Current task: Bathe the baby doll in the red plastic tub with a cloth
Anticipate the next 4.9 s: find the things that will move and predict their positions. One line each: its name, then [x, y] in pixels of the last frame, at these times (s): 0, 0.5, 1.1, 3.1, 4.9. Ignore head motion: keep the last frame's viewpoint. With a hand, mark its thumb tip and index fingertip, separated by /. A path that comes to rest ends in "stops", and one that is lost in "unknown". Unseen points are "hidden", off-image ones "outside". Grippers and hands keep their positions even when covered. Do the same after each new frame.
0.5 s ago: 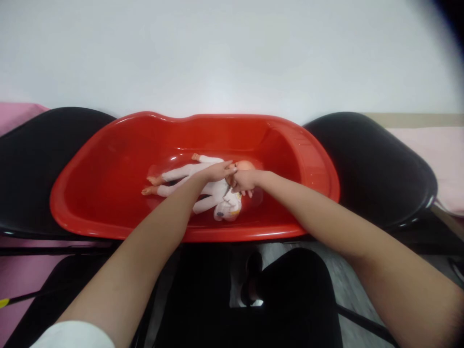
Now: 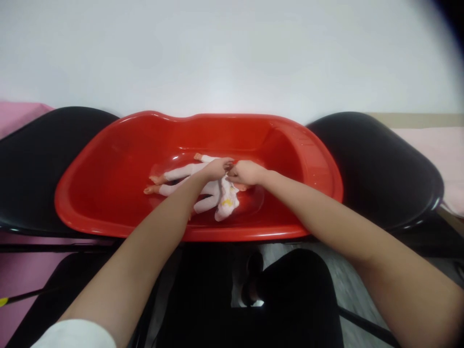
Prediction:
small white patterned cloth: [227, 199] [239, 183] [232, 178] [236, 182] [242, 180]
left hand: [227, 171]/[236, 161] [232, 177]/[233, 168] [220, 168]/[220, 158] [242, 179]/[240, 160] [242, 184]/[236, 158]
right hand: [228, 179]/[236, 182] [230, 163]/[238, 170] [245, 187]/[236, 165] [248, 184]/[241, 166] [248, 185]/[243, 167]

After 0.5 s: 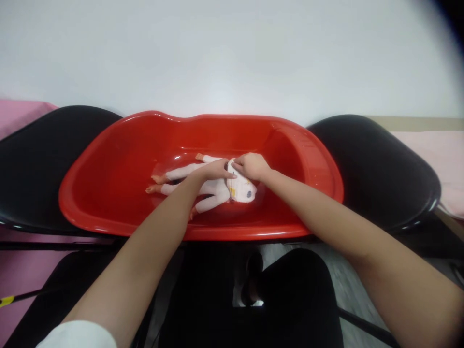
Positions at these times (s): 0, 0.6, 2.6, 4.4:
left hand: [233, 177]/[234, 169] [221, 168]/[221, 158] [243, 180]/[241, 161] [243, 185]/[237, 159]
right hand: [232, 164]/[239, 170] [246, 188]/[237, 165] [248, 184]/[242, 167] [249, 185]/[244, 168]

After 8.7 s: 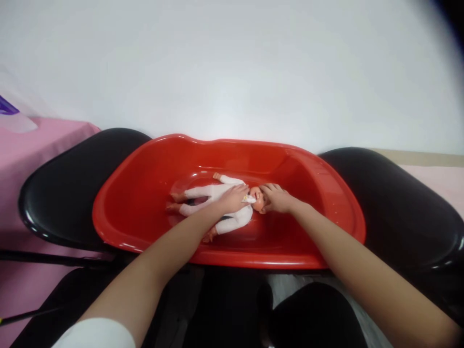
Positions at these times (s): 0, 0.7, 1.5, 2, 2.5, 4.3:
small white patterned cloth: [248, 199] [214, 184] [233, 179] [240, 183] hidden [218, 191]
left hand: [249, 201]/[252, 190] [216, 186]/[213, 178] [233, 181]/[234, 173] [237, 186]/[242, 179] unknown

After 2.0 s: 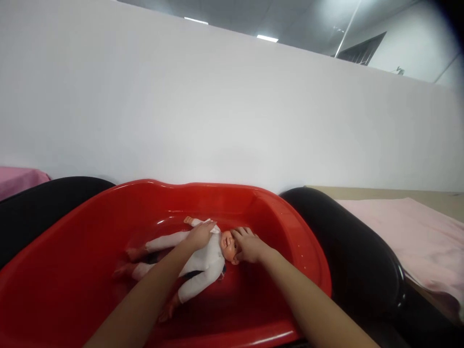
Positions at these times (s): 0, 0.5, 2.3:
small white patterned cloth: [213, 228] hidden [187, 241]

